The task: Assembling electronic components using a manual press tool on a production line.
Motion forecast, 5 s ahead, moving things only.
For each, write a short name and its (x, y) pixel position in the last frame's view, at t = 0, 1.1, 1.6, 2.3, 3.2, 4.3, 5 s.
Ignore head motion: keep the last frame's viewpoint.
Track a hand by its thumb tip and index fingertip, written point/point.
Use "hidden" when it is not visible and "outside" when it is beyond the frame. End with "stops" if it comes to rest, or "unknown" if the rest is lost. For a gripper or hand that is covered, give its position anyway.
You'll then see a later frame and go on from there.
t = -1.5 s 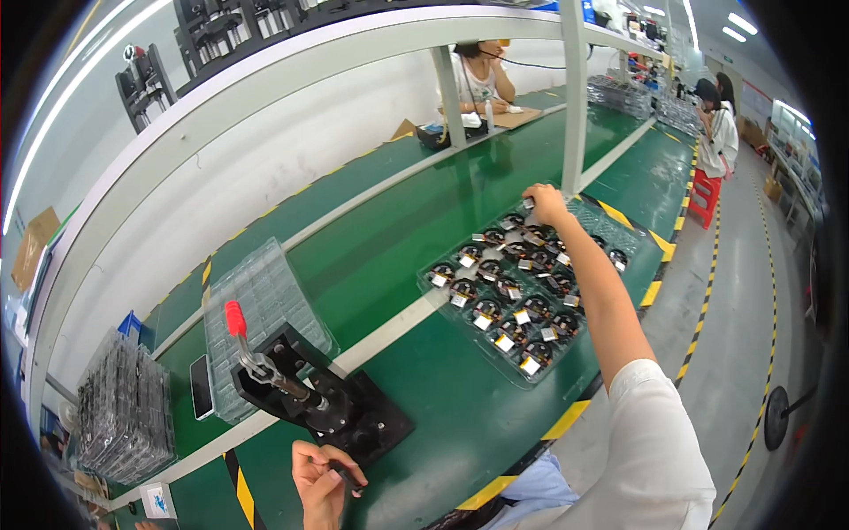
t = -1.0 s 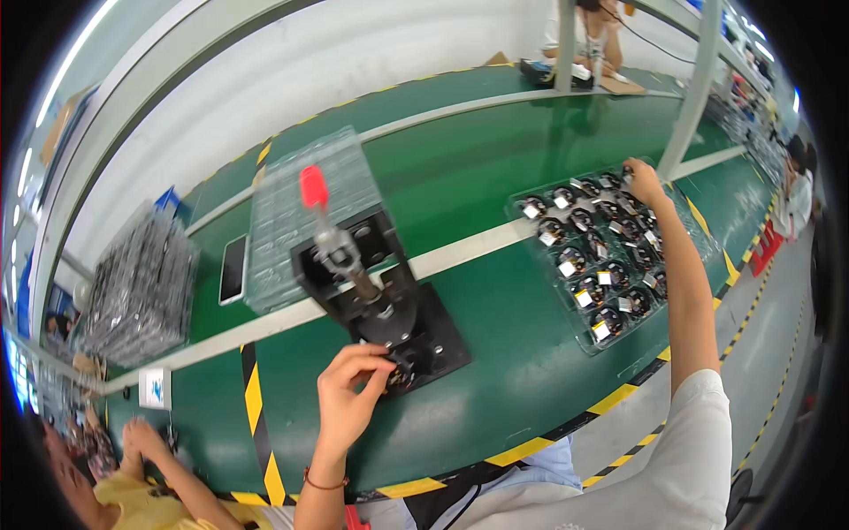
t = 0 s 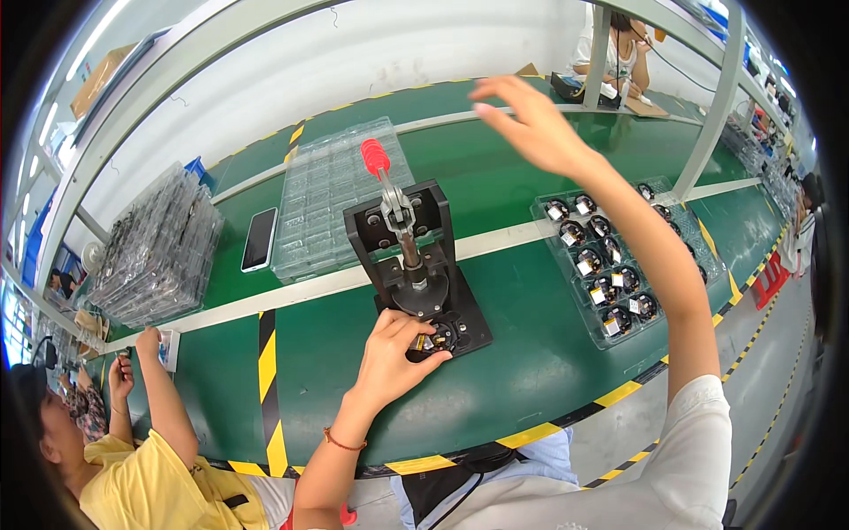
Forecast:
red-handled press lever: (374, 156) (430, 292) stops
round black component with battery: hidden hidden hidden hidden (261, 394) (426, 348) (436, 354)
left hand: (443, 355)/(430, 331) (416, 373)/(395, 361) unknown
right hand: (482, 110)/(477, 99) (453, 307)/(450, 284) (453, 366)/(436, 299) (453, 359)/(443, 323) (458, 332)/(444, 323) (448, 366)/(446, 355) (446, 356)/(446, 344)

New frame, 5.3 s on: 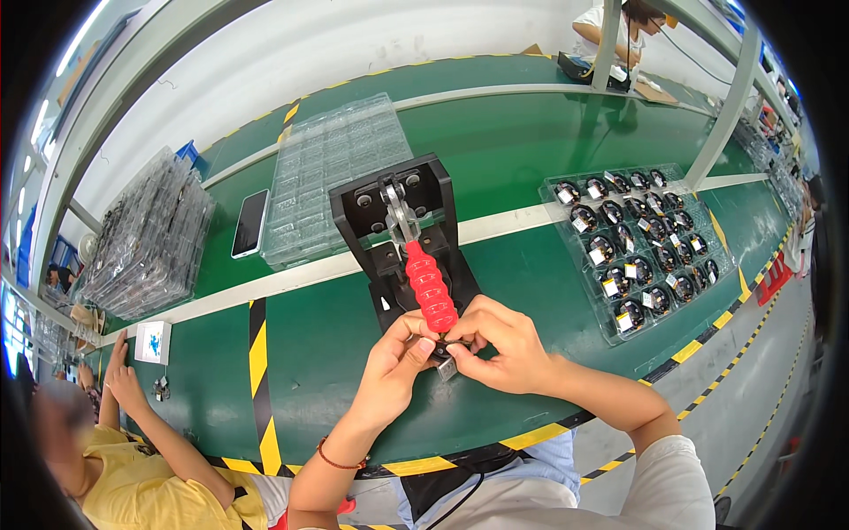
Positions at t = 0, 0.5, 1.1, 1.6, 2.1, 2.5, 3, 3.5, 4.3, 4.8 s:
red-handled press lever: (431, 290) (431, 290) (431, 290) (431, 290) (431, 290) (431, 290) (431, 290) (431, 290) (431, 290) (438, 216)
round black component with battery: (440, 351) (434, 345) (427, 338) (431, 345) (428, 344) (432, 342) (431, 345) (430, 350) (427, 349) (441, 344)
left hand: (428, 337)/(437, 331) (423, 327)/(434, 321) (428, 329)/(431, 310) (430, 334)/(428, 330) (417, 324)/(423, 318) (424, 327)/(427, 310) (431, 337)/(431, 314) (428, 340)/(430, 322) (426, 334)/(429, 319) (437, 336)/(439, 319)
right hand: (452, 350)/(452, 339) (449, 349)/(453, 337) (447, 350)/(442, 335) (452, 341)/(450, 328) (444, 346)/(441, 335) (450, 337)/(447, 326) (449, 344)/(441, 332) (445, 351)/(437, 340) (484, 320)/(482, 312) (364, 241)/(409, 230)

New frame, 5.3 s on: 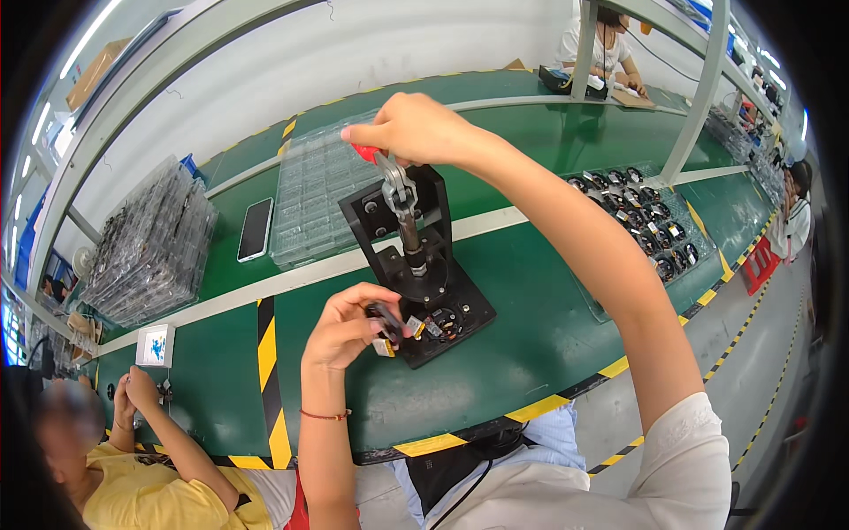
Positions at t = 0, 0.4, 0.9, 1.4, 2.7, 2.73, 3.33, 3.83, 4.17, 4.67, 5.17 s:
red-handled press lever: (365, 146) (364, 142) (364, 142) (364, 142) (354, 128) (374, 145) (443, 275) (436, 252) stops
round black component with battery: (439, 325) (441, 325) (496, 315) (702, 242) hidden hidden hidden hidden hidden hidden hidden
round black component with battery: (386, 325) (290, 320) (338, 382) (407, 359) (440, 325) (441, 325) (435, 316) stops
left hand: (377, 323)/(386, 294) (281, 301)/(284, 296) (308, 325)/(322, 340) (401, 393)/(397, 353) (444, 343)/(426, 327) (444, 344)/(427, 329) (436, 356)/(396, 302) (409, 297)/(375, 272) (415, 309)/(390, 270) (405, 319)/(386, 276) (362, 303)/(353, 285)
right hand: (349, 135)/(396, 149) (457, 345)/(435, 298) (478, 336)/(461, 302) (698, 256)/(698, 233) (343, 160)/(341, 121) (362, 180)/(356, 132) (445, 285)/(425, 296) (472, 280)/(476, 238) (468, 281)/(467, 242) (467, 285)/(462, 244) (471, 290)/(471, 249)

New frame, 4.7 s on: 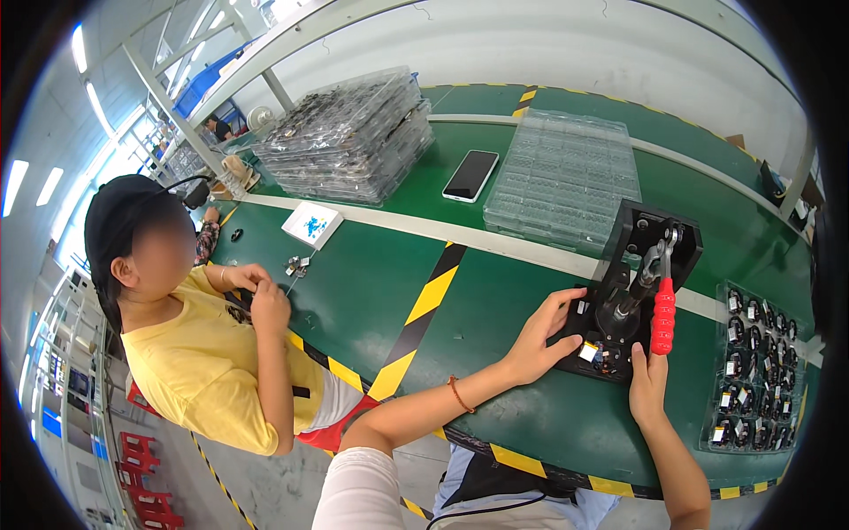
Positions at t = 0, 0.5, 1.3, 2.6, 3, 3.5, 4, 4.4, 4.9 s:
round black component with battery: hidden (392, 294) (550, 341) (620, 362) stops
left hand: (576, 342)/(582, 293) (546, 302)/(548, 282) (537, 343)/(544, 324) (609, 351)/(613, 334) (605, 363)/(611, 346) (599, 361)/(610, 344) (596, 361)/(606, 345) (593, 363)/(608, 352) (600, 359)/(613, 342)
right hand: (638, 344)/(654, 306) (636, 350)/(656, 313) (603, 395)/(601, 386) (618, 367)/(623, 359) (615, 368)/(622, 360) (610, 372)/(618, 363) (606, 384)/(614, 368) (601, 380)/(612, 371) (607, 373)/(623, 363)

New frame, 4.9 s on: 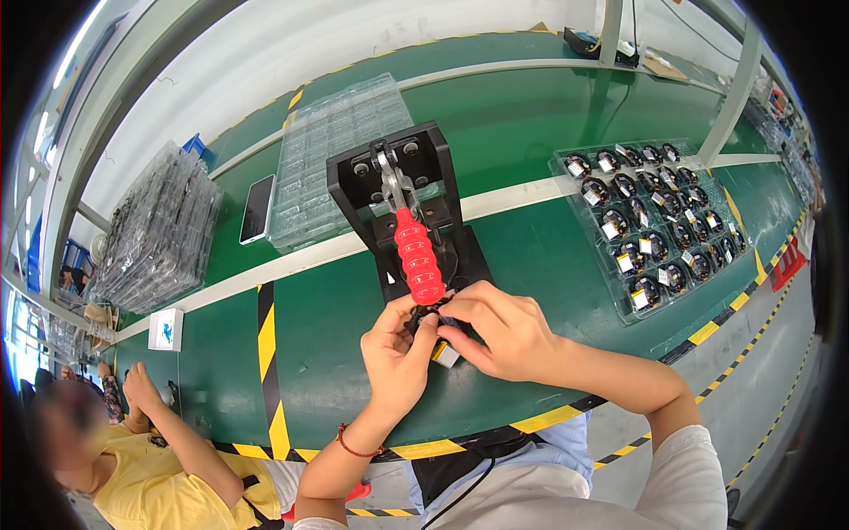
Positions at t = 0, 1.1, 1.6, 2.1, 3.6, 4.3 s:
left hand: (432, 318)/(434, 293) (422, 311)/(432, 319) (435, 314)/(438, 307) (431, 304)/(430, 287) (437, 317)/(433, 303) (434, 314)/(432, 296)
right hand: (448, 327)/(451, 311) (451, 323)/(448, 316) (450, 317)/(454, 307) (453, 310)/(448, 296) (450, 324)/(454, 315) (451, 317)/(454, 305)

